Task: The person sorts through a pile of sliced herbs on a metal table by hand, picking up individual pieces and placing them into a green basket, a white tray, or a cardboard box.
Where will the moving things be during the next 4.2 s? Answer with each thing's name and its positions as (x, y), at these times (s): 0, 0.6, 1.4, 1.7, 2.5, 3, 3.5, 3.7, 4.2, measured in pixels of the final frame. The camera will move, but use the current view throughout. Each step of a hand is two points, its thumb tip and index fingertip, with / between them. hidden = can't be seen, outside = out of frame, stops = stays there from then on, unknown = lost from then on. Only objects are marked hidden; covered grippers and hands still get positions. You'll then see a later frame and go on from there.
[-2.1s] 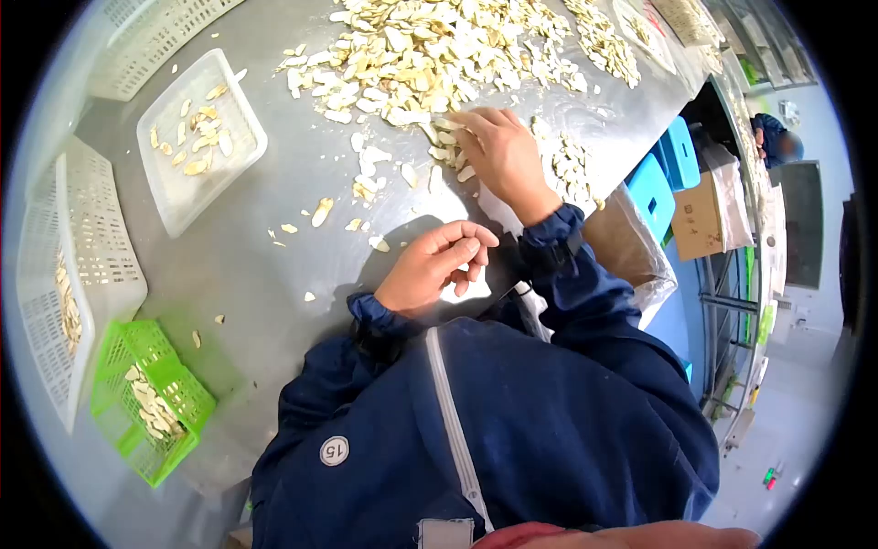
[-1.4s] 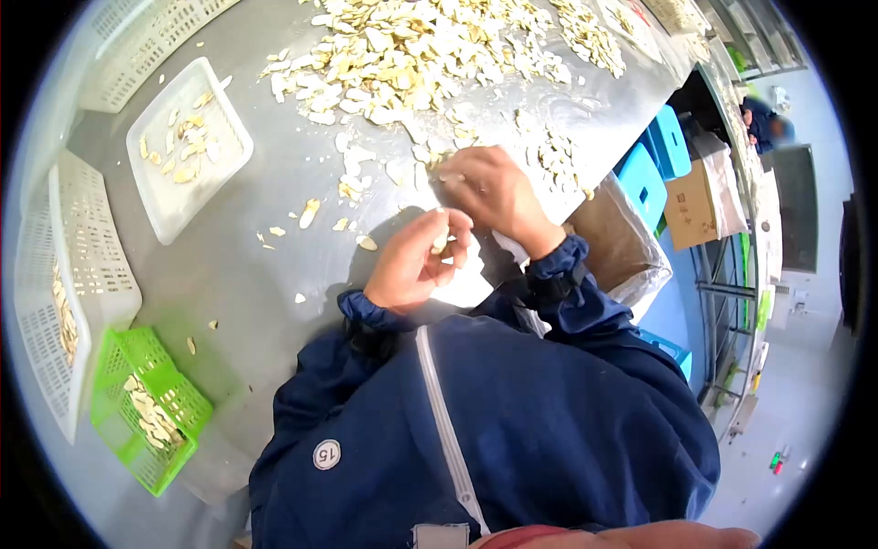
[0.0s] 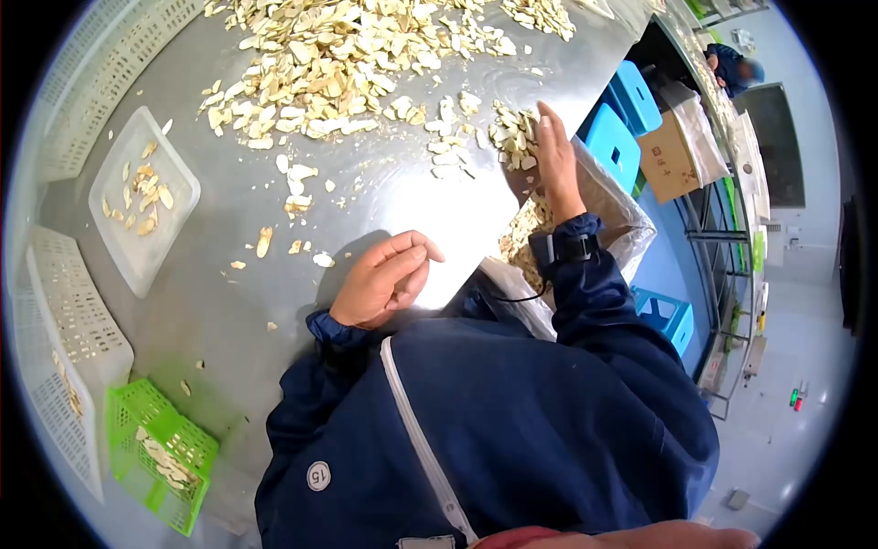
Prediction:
left hand: (419, 248)/(439, 258) (419, 246)/(440, 261) (413, 238)/(432, 256) (397, 229)/(419, 243) (395, 227)/(415, 239) (392, 225)/(411, 237) (396, 228)/(415, 242) (399, 231)/(416, 243) (403, 233)/(421, 248)
right hand: (538, 120)/(537, 104) (443, 146)/(450, 122) (443, 141)/(439, 130) (317, 102)/(313, 64) (400, 111)/(385, 93) (422, 134)/(422, 120) (444, 142)/(442, 125) (450, 159)/(450, 146) (445, 171)/(444, 163)

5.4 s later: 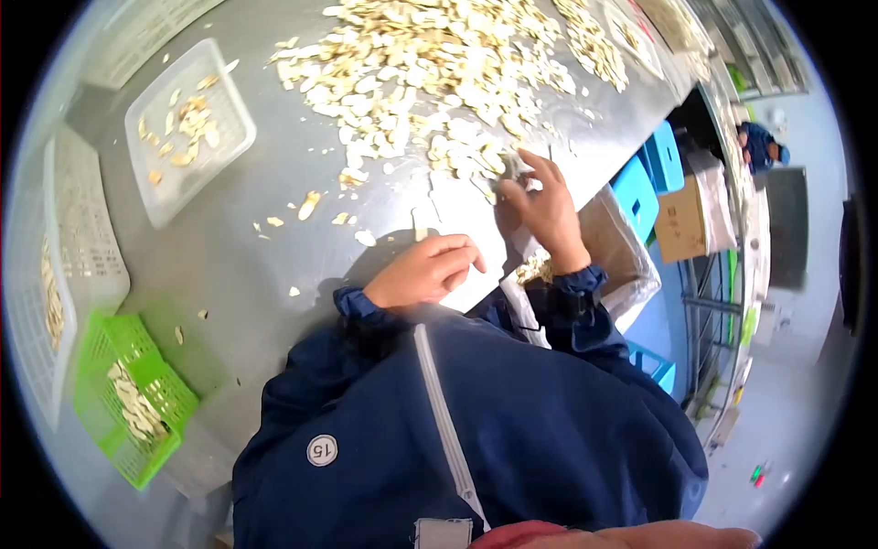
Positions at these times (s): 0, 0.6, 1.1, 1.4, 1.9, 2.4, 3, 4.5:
left hand: (475, 257)/(485, 272) (470, 248)/(481, 270) (470, 251)/(482, 269) (471, 249)/(483, 269) (470, 248)/(482, 270) (471, 261)/(476, 271) (475, 255)/(483, 275) (465, 223)/(461, 212)
right hand: (511, 182)/(521, 154) (516, 175)/(515, 166) (484, 196)/(488, 174) (486, 196)/(493, 175) (482, 192)/(490, 180) (359, 121)/(346, 66) (494, 174)/(492, 163) (478, 221)/(476, 203)

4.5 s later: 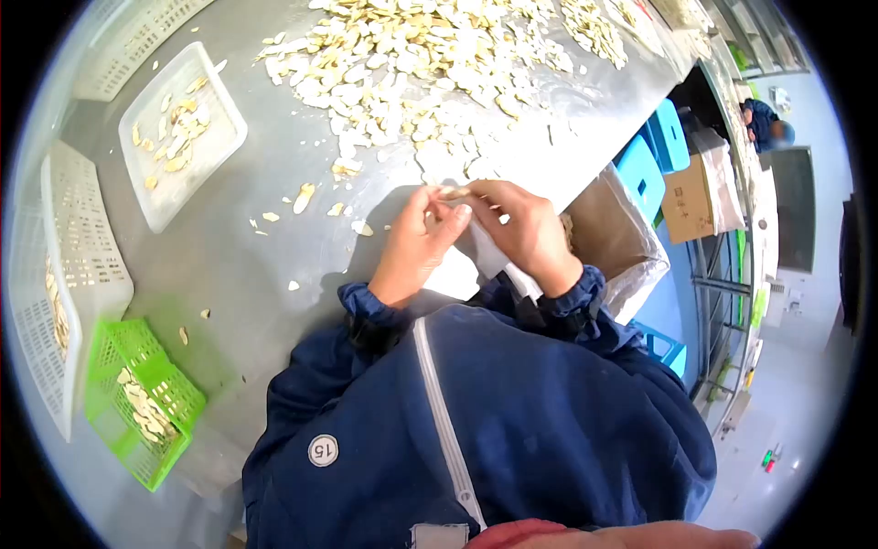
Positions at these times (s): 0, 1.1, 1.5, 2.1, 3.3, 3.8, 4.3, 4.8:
left hand: (461, 207)/(458, 197) (455, 210)/(456, 205) (383, 185)/(395, 186) (451, 208)/(445, 208) (438, 197)/(436, 178) (364, 184)/(376, 188) (390, 187)/(406, 191) (484, 294)/(481, 290)
right hand: (475, 205)/(472, 186) (473, 206)/(470, 205) (457, 205)/(460, 184) (467, 206)/(470, 195) (485, 134)/(490, 128) (473, 160)/(471, 137) (452, 194)/(454, 173) (416, 174)/(428, 163)

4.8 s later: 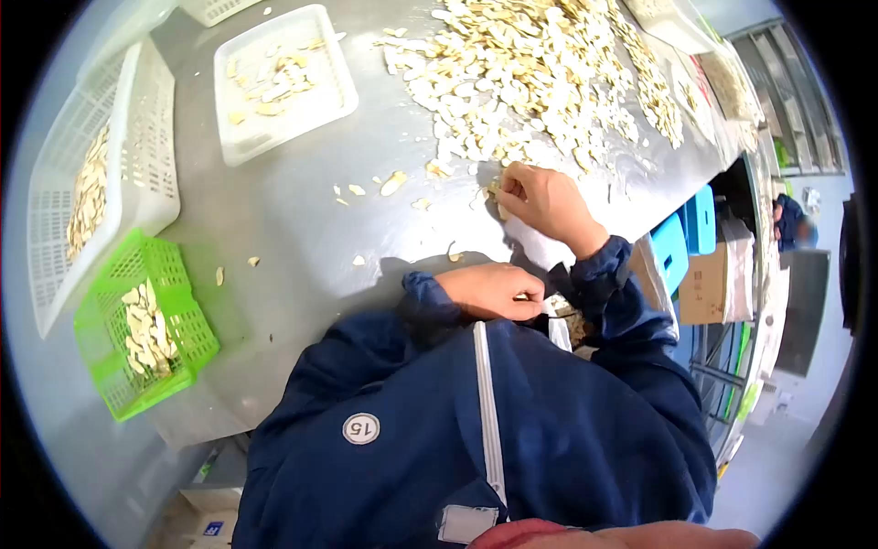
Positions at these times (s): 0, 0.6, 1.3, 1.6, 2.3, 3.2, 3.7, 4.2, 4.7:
white oval herb slice: hidden hidden hidden hidden (528, 174) (527, 214) (539, 233) hidden hidden
left hand: (535, 313)/(530, 310) (534, 323)/(524, 319) (542, 299)/(530, 304) (543, 292)/(532, 298) (539, 275)/(536, 290) (522, 220)/(525, 215) (534, 239)/(530, 233) (521, 225)/(519, 204) (508, 205)/(517, 197)
right hand: (500, 194)/(512, 188) (461, 240)/(439, 218) (540, 151)/(533, 131) (513, 155)/(512, 143) (532, 184)/(539, 172) (537, 227)/(525, 231) (542, 242)/(527, 240) (568, 218)/(564, 202) (550, 201)/(542, 183)

